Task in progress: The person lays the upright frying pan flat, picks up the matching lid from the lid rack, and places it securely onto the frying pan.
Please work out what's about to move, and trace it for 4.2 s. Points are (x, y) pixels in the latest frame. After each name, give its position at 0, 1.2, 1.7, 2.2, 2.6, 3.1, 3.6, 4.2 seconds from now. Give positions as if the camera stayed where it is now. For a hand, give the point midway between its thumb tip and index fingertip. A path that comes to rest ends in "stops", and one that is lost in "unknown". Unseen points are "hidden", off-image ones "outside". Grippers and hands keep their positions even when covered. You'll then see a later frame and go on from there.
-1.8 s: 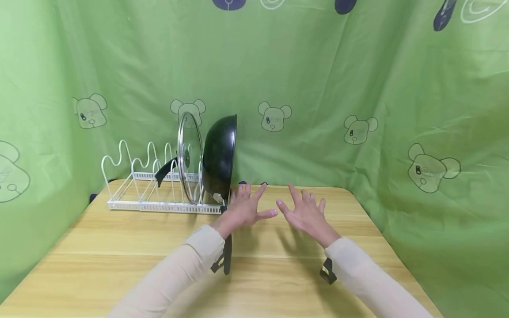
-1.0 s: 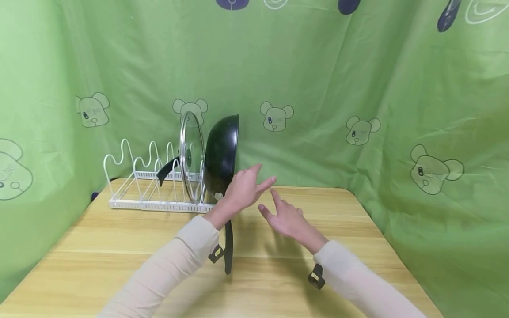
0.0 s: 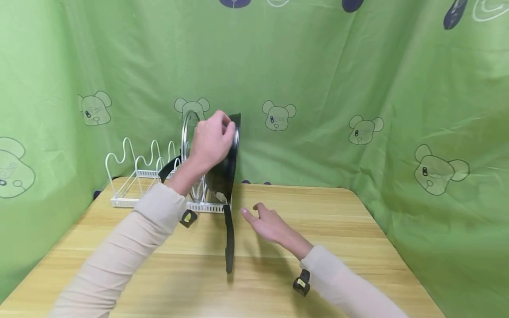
left hand: (245, 124) (184, 155) (192, 162) stops
right hand: (261, 208) (248, 211) (243, 215) (240, 218) (239, 218) (237, 216) stops

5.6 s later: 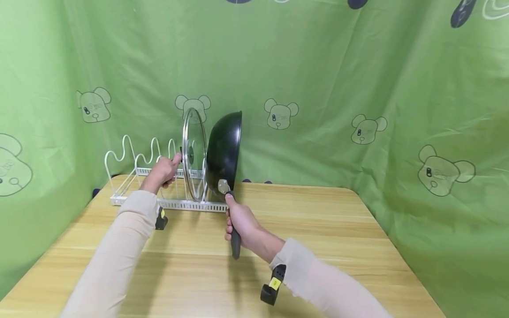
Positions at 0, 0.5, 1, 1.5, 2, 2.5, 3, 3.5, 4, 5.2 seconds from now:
black frying pan: (224, 160) (224, 160) (224, 159) (224, 159) (225, 159) (226, 156) (228, 148) (228, 131) (232, 121) (252, 112)
right hand: (239, 202) (239, 203) (235, 214) (236, 213) (236, 213) (237, 213) (238, 207) (240, 193) (244, 186) (268, 172)

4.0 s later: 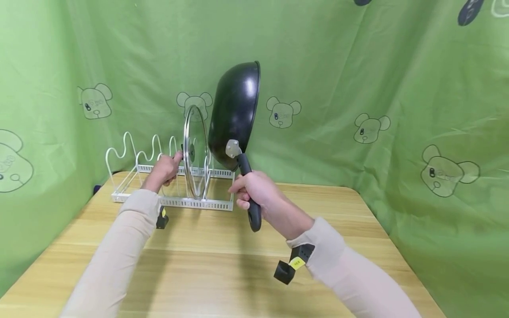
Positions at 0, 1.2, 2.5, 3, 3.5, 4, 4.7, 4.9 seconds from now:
black frying pan: (235, 119) (255, 110) (266, 148) (268, 160) (273, 169) (274, 173) (280, 181) (281, 184)
right hand: (246, 185) (270, 171) (290, 202) (295, 212) (300, 219) (301, 223) (298, 230) (298, 233)

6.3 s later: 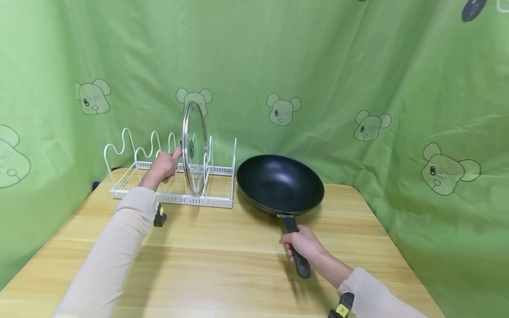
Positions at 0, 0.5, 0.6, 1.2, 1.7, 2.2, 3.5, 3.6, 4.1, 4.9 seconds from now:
glass lid with black handle: (193, 148) (194, 149) (193, 149) (194, 149) (195, 150) (197, 150) (197, 149) (197, 148) (197, 137) (221, 116)
left hand: (192, 160) (192, 160) (193, 160) (194, 159) (194, 158) (191, 154) (191, 153) (192, 153) (190, 141) (209, 118)

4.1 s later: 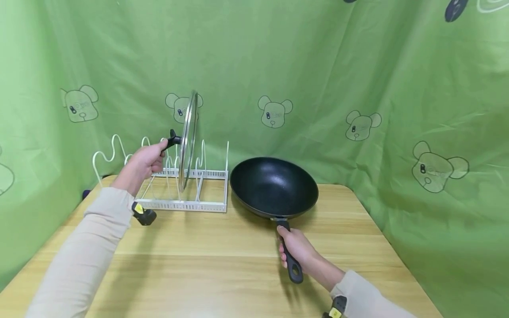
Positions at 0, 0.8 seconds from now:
glass lid with black handle: (188, 141) (211, 120)
left hand: (181, 145) (199, 122)

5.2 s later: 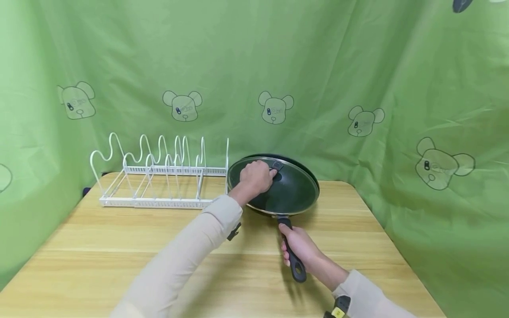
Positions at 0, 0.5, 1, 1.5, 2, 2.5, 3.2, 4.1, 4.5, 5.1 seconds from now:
left hand: (281, 172) (281, 171) (281, 171) (282, 171) (281, 170) (280, 169) (281, 170) (280, 171) (269, 176) (232, 184)

